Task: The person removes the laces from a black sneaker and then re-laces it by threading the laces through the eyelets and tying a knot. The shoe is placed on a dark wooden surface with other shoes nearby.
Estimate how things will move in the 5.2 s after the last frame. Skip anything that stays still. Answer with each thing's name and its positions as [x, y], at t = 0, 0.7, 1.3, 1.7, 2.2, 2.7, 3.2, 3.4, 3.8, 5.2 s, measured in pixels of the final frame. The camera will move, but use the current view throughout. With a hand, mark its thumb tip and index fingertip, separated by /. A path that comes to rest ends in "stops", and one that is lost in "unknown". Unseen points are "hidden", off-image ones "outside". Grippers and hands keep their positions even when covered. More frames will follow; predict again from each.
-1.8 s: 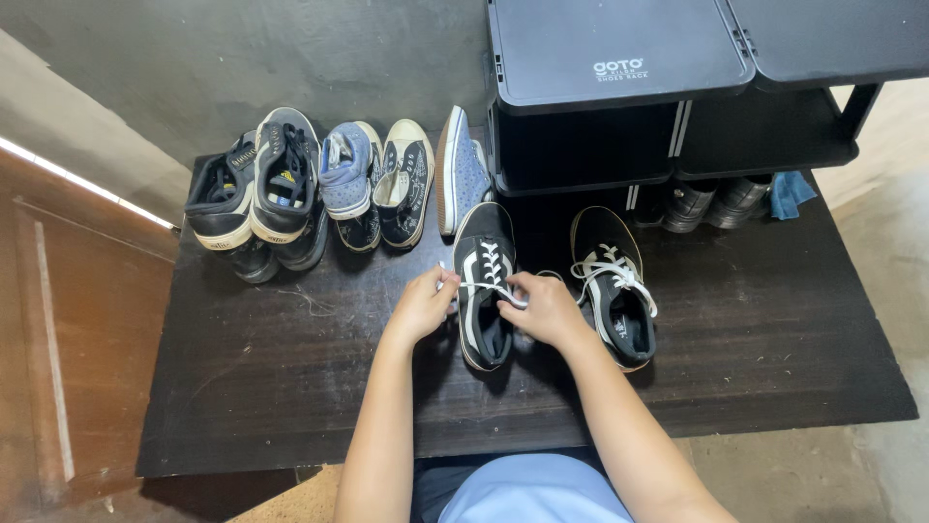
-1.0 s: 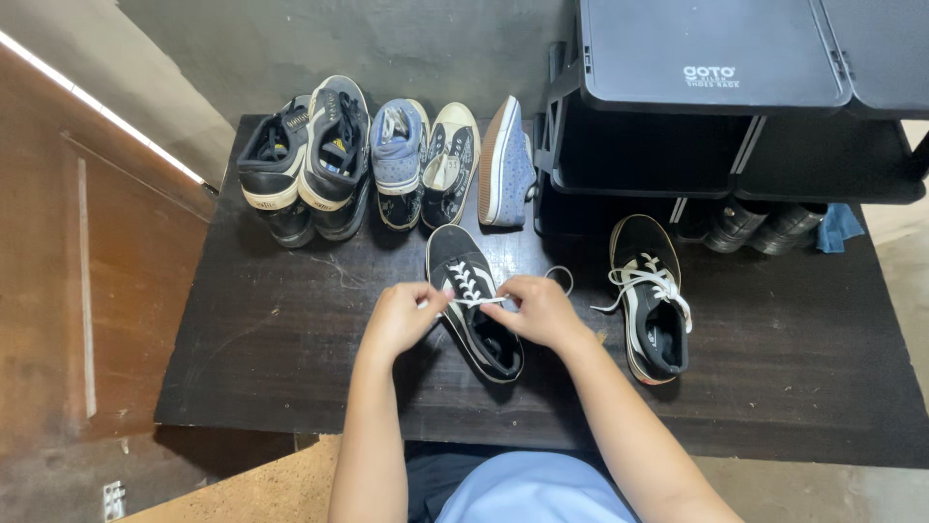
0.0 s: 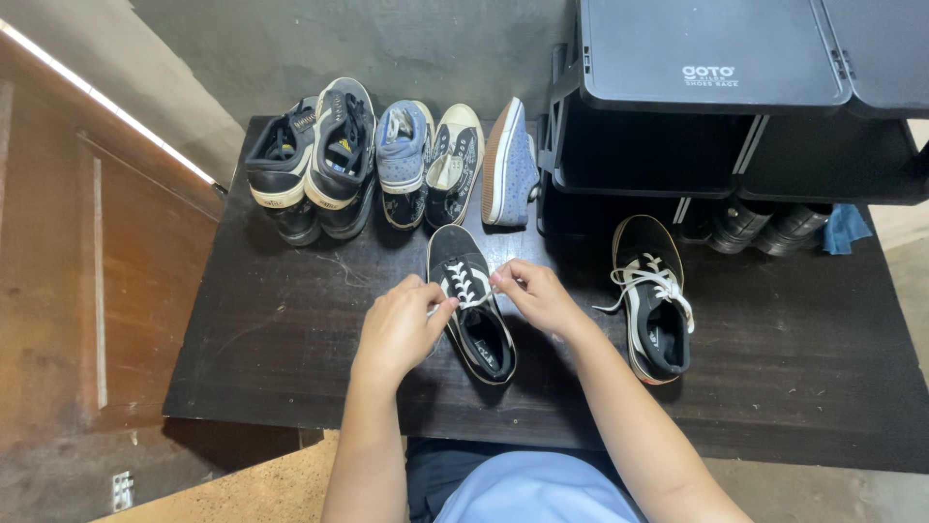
left hand: [456, 300]/[442, 305] [459, 305]/[470, 278] [457, 286]/[470, 283] [456, 317]/[432, 303] [444, 309]/[441, 304] [447, 334]/[444, 324] [449, 311]/[447, 315] [446, 296]/[457, 300] [460, 299]/[464, 301] [467, 297]/[471, 270]
right hand: [495, 276]/[497, 284] [502, 262]/[496, 269] [497, 271]/[483, 262] [486, 284]/[504, 267] [479, 301]/[481, 293] [483, 297]/[491, 299] [487, 274]/[476, 287] [493, 268]/[482, 273] [483, 284]/[465, 265] [473, 286]/[468, 294]

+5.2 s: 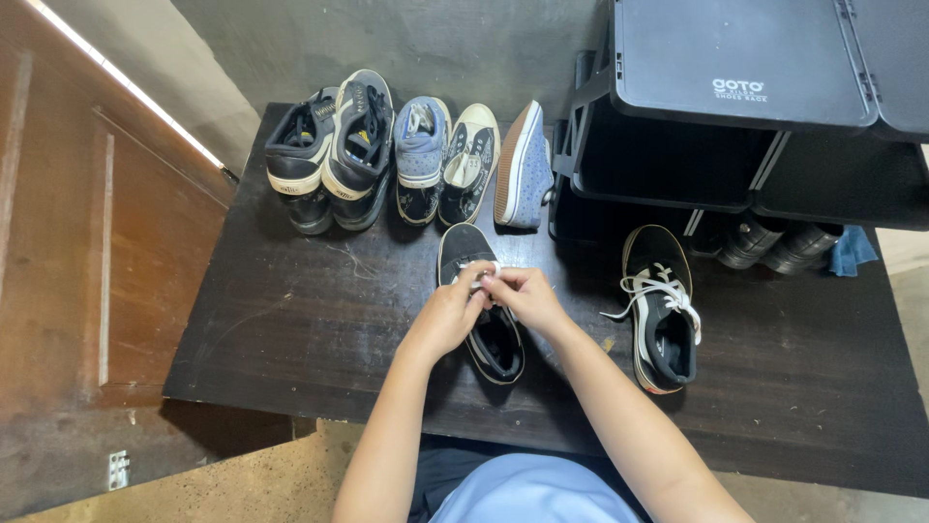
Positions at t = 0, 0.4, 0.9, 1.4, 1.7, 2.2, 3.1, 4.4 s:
black sneaker with white laces: [482, 308] [479, 304] [479, 305] [478, 303] [476, 304] [475, 304] [476, 304] [606, 277]
left hand: [481, 294]/[486, 268] [473, 285]/[472, 269] [476, 285]/[474, 270] [456, 289]/[455, 284] [425, 306]/[421, 306] [418, 324]/[411, 325] [480, 331]/[460, 333] [610, 368]/[597, 351]
right hand: [486, 284]/[481, 291] [492, 290]/[490, 282] [492, 286]/[500, 282] [496, 292]/[503, 285] [528, 290]/[541, 289] [538, 292]/[549, 294] [491, 321]/[498, 303] [638, 361]/[664, 365]

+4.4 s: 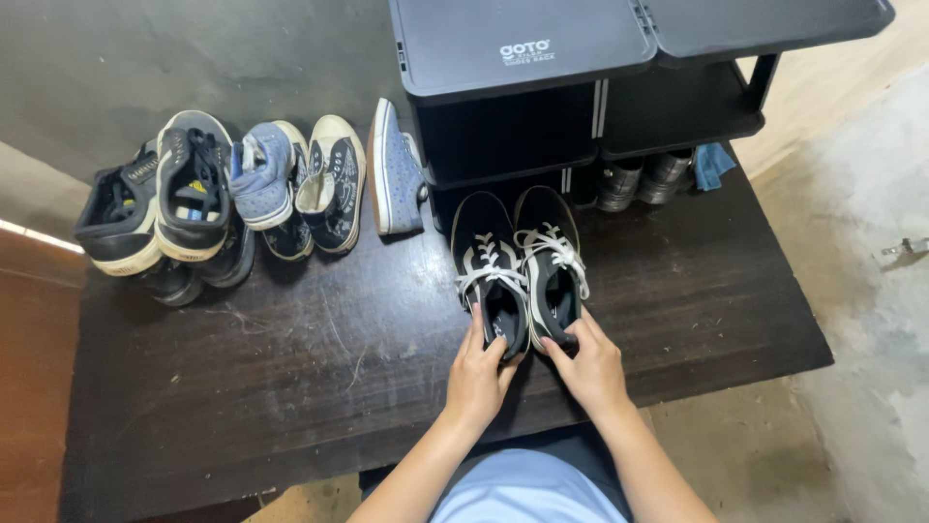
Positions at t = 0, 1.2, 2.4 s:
black sneaker with white laces: [489, 273] [457, 215] [492, 265]
black sneaker with white laces: [550, 267] [516, 206] [537, 265]
light blue canvas sneaker: [264, 176] [264, 176] [303, 223]
light blue canvas sneaker: [396, 170] [396, 170] [395, 231]
left hand: [520, 359]/[504, 347] [486, 228]/[468, 194] [338, 299]/[301, 290]
right hand: [547, 341]/[571, 338] [505, 227]/[536, 197] [401, 299]/[409, 279]

